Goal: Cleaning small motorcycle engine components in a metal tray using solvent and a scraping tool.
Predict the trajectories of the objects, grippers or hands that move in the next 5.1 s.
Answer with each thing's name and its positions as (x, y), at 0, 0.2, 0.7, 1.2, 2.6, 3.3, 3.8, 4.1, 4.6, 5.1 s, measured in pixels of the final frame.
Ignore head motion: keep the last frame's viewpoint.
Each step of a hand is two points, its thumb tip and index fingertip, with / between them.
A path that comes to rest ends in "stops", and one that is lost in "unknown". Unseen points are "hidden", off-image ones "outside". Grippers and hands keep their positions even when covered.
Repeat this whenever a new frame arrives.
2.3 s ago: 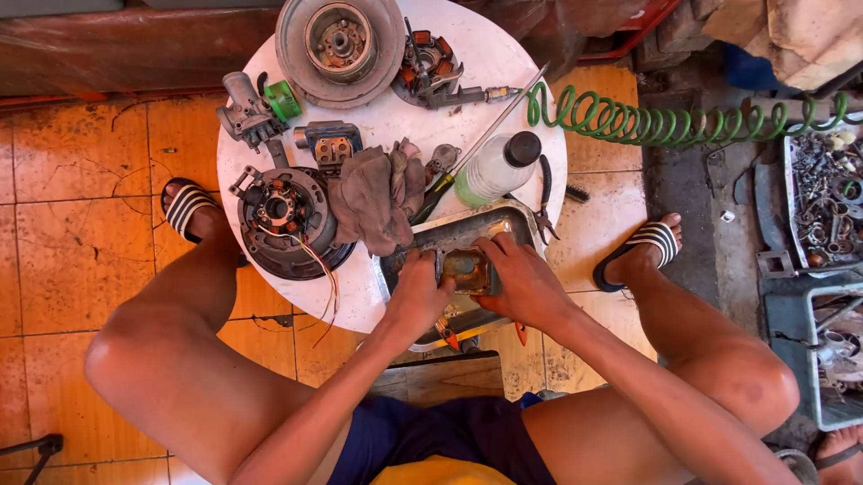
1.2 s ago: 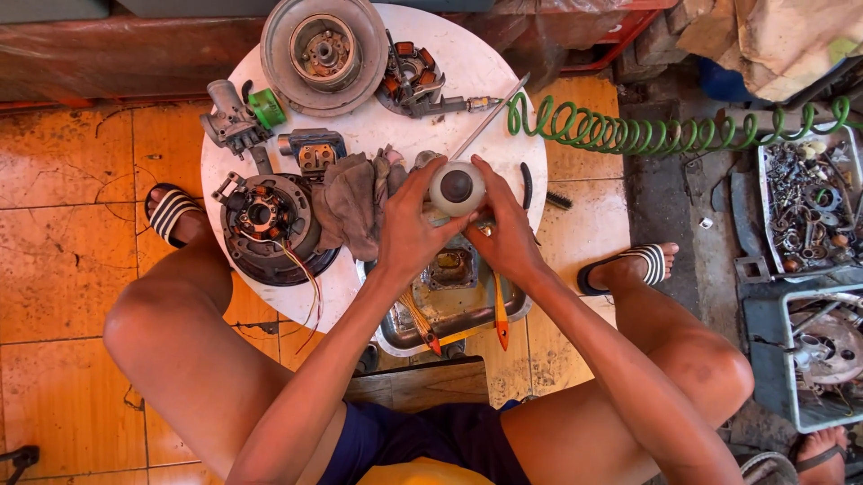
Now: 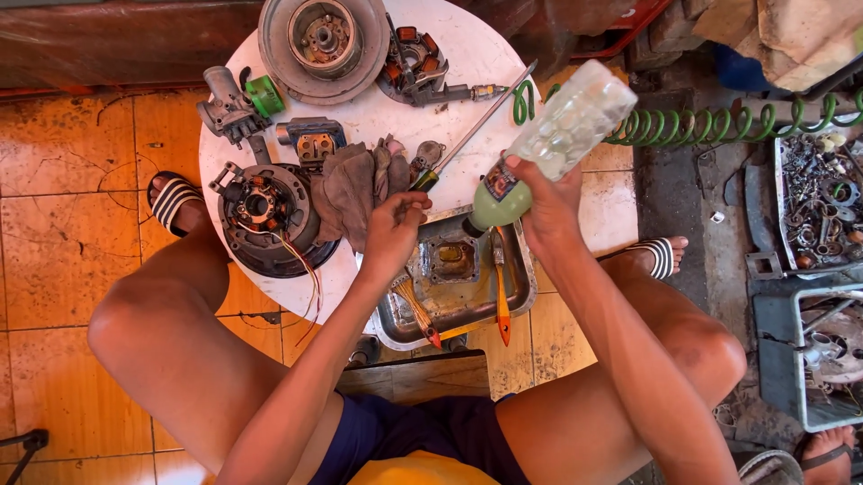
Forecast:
clear plastic solvent bottle with black cap: (550, 145) (539, 147) (523, 160) (516, 182) (524, 192) (501, 188) (514, 175) (536, 170) (557, 172) (557, 170)
right hand: (506, 159)/(542, 137) (493, 162)/(526, 136) (474, 192)/(509, 157) (472, 225)/(502, 180) (465, 217)/(520, 175) (457, 225)/(484, 180) (477, 209)/(521, 157) (493, 193)/(546, 145) (493, 196)/(542, 161) (549, 145)/(560, 153)

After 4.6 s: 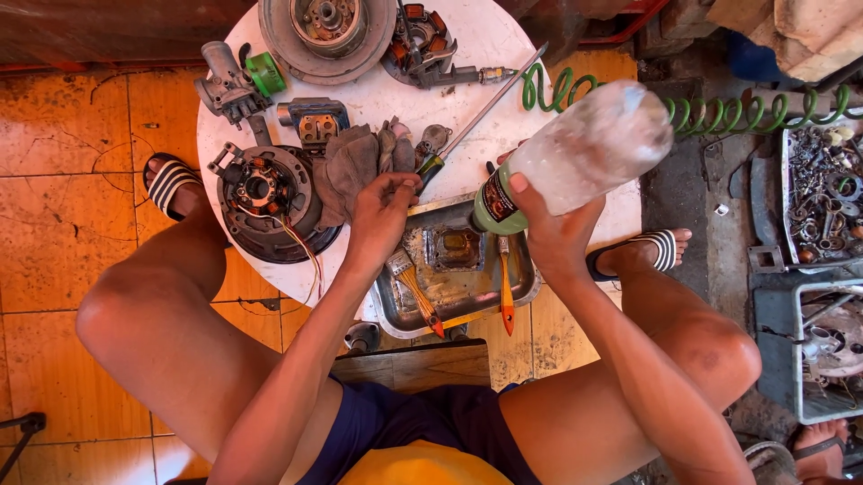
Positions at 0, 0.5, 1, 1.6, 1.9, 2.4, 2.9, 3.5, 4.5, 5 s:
clear plastic solvent bottle with black cap: (569, 159) (568, 157) (518, 168) (487, 137) (485, 147) (487, 155) stops
orange-handled narrow brush: (506, 282) (506, 282) (506, 282) (506, 282) (506, 282) (506, 282) (502, 277) (547, 256) (527, 267) (510, 246)
left hand: (406, 185)/(419, 178) (413, 193)/(430, 179) (519, 208)/(509, 134) (499, 154)/(465, 99) (496, 167)/(465, 118) (458, 224)/(445, 196) (450, 277)/(450, 226) (433, 279)/(445, 228) (440, 277)/(446, 227) (444, 277)/(446, 227)
right hand: (504, 181)/(556, 146) (563, 130)/(572, 139) (542, 130)/(501, 146) (530, 107)/(497, 129) (527, 122)/(499, 141) (515, 275)/(501, 274) (502, 308)/(494, 288) (539, 245)/(530, 244) (507, 254)/(483, 263) (498, 231)/(473, 243)

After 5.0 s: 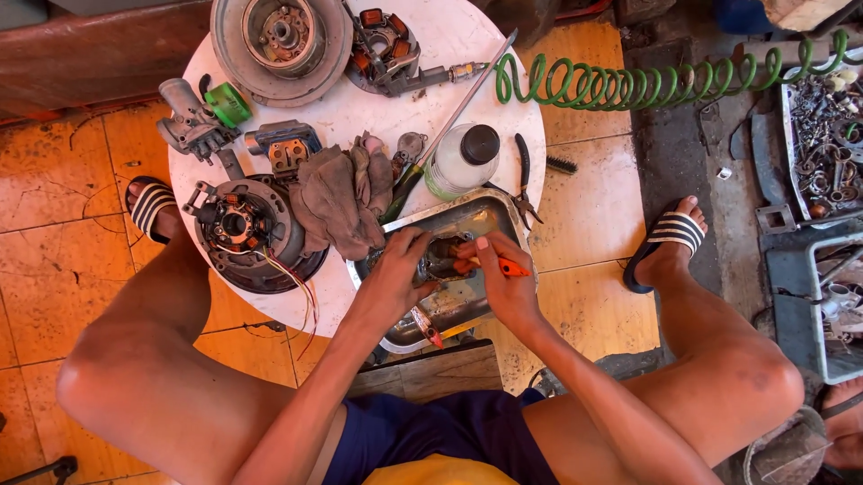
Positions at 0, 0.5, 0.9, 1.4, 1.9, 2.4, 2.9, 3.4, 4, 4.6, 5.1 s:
orange-handled narrow brush: (488, 263) (487, 267) (484, 262) (480, 261) (485, 269) (530, 257) (520, 286) (475, 299) (478, 280) (494, 265) (488, 276)
right hand: (481, 240)/(457, 254) (481, 243)/(456, 259) (473, 239)/(451, 261) (472, 237)/(459, 261) (473, 244)/(458, 272) (532, 225)/(506, 251) (505, 259)/(490, 272) (455, 282)/(445, 284) (456, 266)/(452, 273) (478, 245)/(461, 268) (466, 252)/(460, 277)

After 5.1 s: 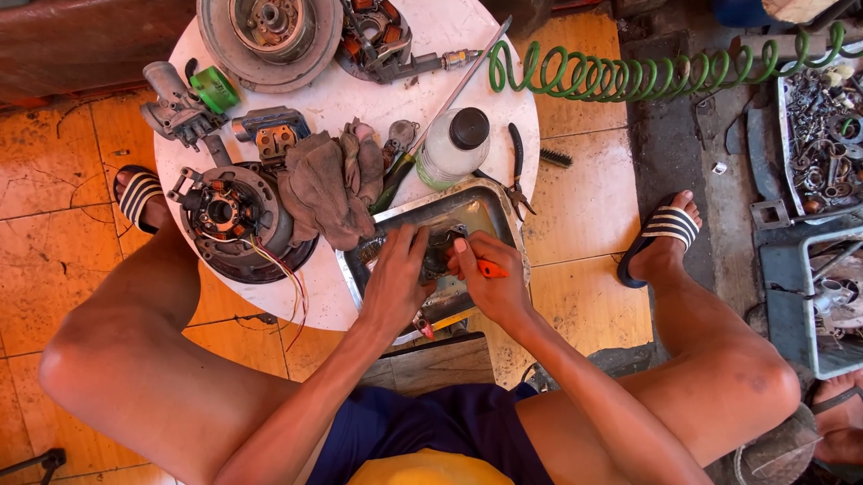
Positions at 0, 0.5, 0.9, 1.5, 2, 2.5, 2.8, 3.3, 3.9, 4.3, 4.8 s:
orange-handled narrow brush: (477, 265) (477, 267) (490, 264) (475, 284) (481, 267) (530, 249) (522, 257) (488, 283) (464, 292) (461, 292) (473, 286)
right hand: (456, 242)/(450, 268) (450, 248)/(455, 273) (463, 240)/(464, 275) (446, 263)/(455, 284) (459, 247)/(451, 267) (526, 218)/(506, 246) (506, 238)/(507, 243) (466, 261)/(461, 267) (442, 274)/(439, 270) (435, 272)/(434, 267) (439, 266)/(434, 265)

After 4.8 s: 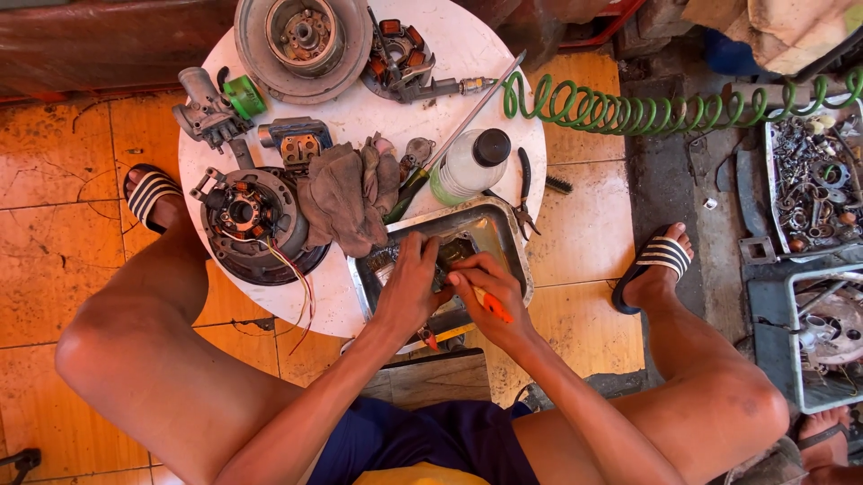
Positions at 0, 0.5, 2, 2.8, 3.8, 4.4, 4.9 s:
orange-handled narrow brush: (484, 296) (496, 272) (517, 278) (517, 273) (496, 275) (486, 254) (481, 267)
left hand: (452, 290)/(440, 242) (457, 299)/(434, 226) (449, 301)/(429, 240) (440, 293)/(431, 245) (427, 256)/(429, 241) stops
right hand: (452, 275)/(447, 275) (479, 248)/(463, 265) (502, 262)/(503, 263) (495, 249)/(485, 265) (474, 257)/(469, 281) (466, 239)/(461, 264) (463, 247)/(462, 269)

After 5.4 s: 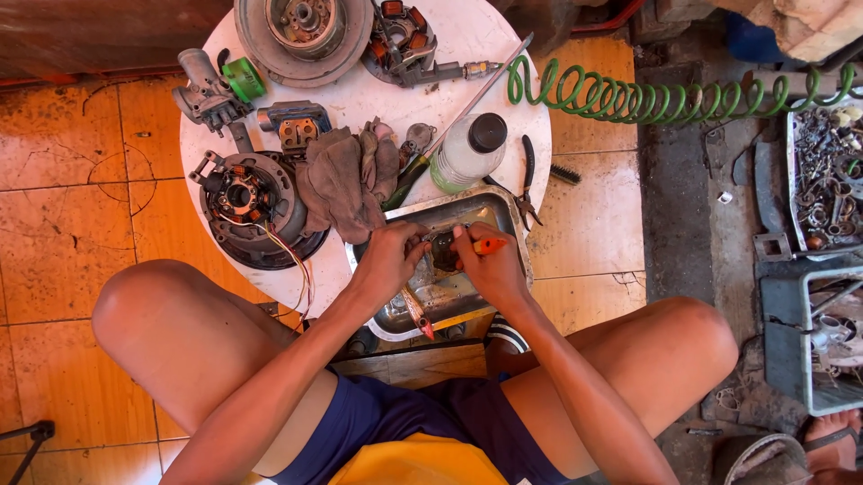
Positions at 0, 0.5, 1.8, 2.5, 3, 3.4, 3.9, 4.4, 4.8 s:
orange-handled narrow brush: (476, 247) (469, 245) (477, 258) (480, 286) (478, 289) (475, 294) (479, 294) (487, 262) (549, 241)
right hand: (461, 225)/(464, 257) (451, 225)/(467, 256) (448, 248)/(442, 253) (456, 278)/(438, 275) (462, 282)/(442, 276) (459, 285)/(442, 282) (462, 281)/(448, 276) (454, 250)/(448, 252) (541, 216)/(514, 229)

